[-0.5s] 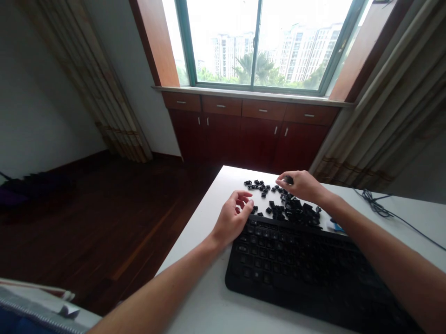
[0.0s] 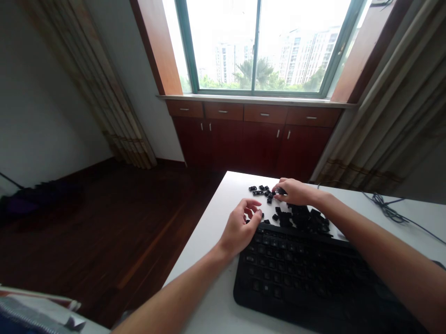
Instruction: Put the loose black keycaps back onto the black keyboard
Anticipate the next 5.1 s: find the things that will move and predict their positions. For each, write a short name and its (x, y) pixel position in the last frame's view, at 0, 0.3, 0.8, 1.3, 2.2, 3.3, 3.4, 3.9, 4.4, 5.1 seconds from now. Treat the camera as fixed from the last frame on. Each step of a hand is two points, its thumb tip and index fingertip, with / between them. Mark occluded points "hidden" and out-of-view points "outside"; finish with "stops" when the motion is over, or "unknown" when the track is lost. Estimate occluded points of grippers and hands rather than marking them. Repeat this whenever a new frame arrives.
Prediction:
black-handled hand tool: (282, 191) (282, 193) (270, 192) (270, 189) (276, 191) (307, 210) (306, 210) (309, 209) stops
black keycap: hidden hidden hidden hidden (255, 202) (266, 216) (266, 216) (249, 203) (238, 210) hidden
left hand: (262, 210)/(261, 206) (262, 211)/(262, 207) (262, 211)/(262, 207) (262, 212)/(263, 209) (261, 205)/(260, 198) (268, 223)/(273, 212) (268, 224)/(273, 213) (253, 209)/(253, 200) (244, 215)/(240, 208) (248, 214)/(245, 202)
right hand: (275, 197)/(272, 193) (275, 198)/(273, 196) (269, 196)/(271, 196) (269, 199)/(271, 197) (257, 199)/(260, 203) (290, 221)/(284, 216) (291, 224)/(283, 214) (292, 224)/(283, 215) (294, 225)/(284, 216) (296, 228)/(283, 215)

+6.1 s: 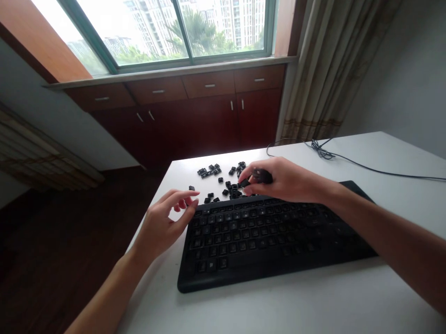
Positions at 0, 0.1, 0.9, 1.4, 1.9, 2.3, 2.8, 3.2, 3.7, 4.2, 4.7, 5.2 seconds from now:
black-handled hand tool: (261, 176) (282, 188) (314, 239) (316, 238) (318, 242) (319, 244) (324, 245) (325, 243) (366, 222) (317, 222) (345, 205) (354, 197)
black keycap: (245, 184) (262, 193) (290, 234) (289, 233) (289, 235) (288, 234) (293, 235) (294, 236) hidden hidden hidden hidden
left hand: (197, 206)/(200, 195) (197, 207)/(203, 197) (279, 265)/(281, 253) (276, 267)/(278, 259) (276, 266)/(278, 258) (276, 265)/(278, 259) (276, 264)/(278, 260) (276, 264)/(279, 259) (276, 264)/(279, 259) (276, 267)/(278, 262) (275, 266)/(284, 258) (267, 264)/(289, 246)
right hand: (248, 192)/(242, 185) (265, 200)/(258, 192) (298, 239)/(284, 228) (298, 240)/(288, 230) (299, 243)/(282, 223) (302, 241)/(291, 235) (305, 243)/(292, 232) (306, 241)/(297, 239) (317, 223)/(343, 233) (286, 213)/(325, 243) (294, 201)/(331, 233) (331, 211)/(341, 207)

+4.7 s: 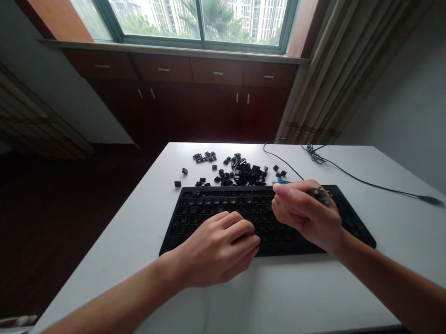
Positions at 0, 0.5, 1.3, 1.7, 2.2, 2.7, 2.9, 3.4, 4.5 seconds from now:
black-handled hand tool: (320, 196) (332, 195) (333, 175) (330, 179) (325, 182) (323, 184) (323, 185) (322, 185) (326, 201)
left hand: (251, 248)/(260, 242) (244, 248)/(267, 233) (270, 205)/(280, 188) (238, 167)/(239, 160) (242, 178)/(248, 174) (242, 178)/(252, 179) (245, 177)/(250, 182) (249, 176)/(251, 179) (289, 177)/(291, 181)
right hand: (276, 187)/(304, 220) (309, 206)/(319, 203) (318, 171)/(326, 174) (316, 174)/(320, 173) (310, 179)/(313, 177) (309, 180)/(311, 179) (308, 181)/(311, 180) (307, 182)/(309, 181) (302, 195)/(298, 175)

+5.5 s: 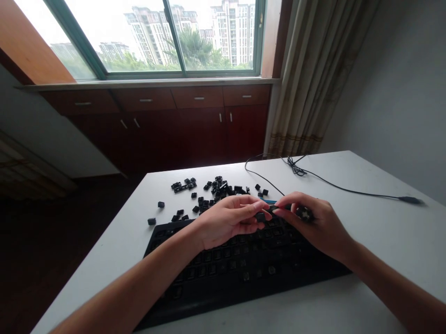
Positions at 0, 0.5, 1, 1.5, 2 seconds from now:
black-handled hand tool: (305, 213) (310, 194) (318, 188) stops
black keycap: (273, 209) (291, 188) (304, 187) stops
left hand: (263, 203)/(269, 208) (270, 215)/(274, 213) (273, 218)/(273, 217) (273, 219)/(272, 220) (284, 230)/(280, 237)
right hand: (280, 214)/(278, 207) (294, 194)/(290, 185) (305, 189)/(305, 186) (313, 187)/(305, 179) (309, 187)/(304, 184)

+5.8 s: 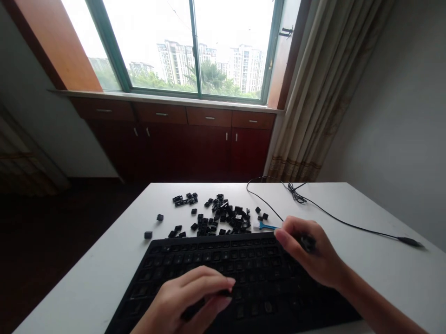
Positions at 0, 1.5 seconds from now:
black-handled hand tool: (307, 242) (311, 254)
right hand: (275, 239)/(284, 251) (293, 256)/(286, 255)

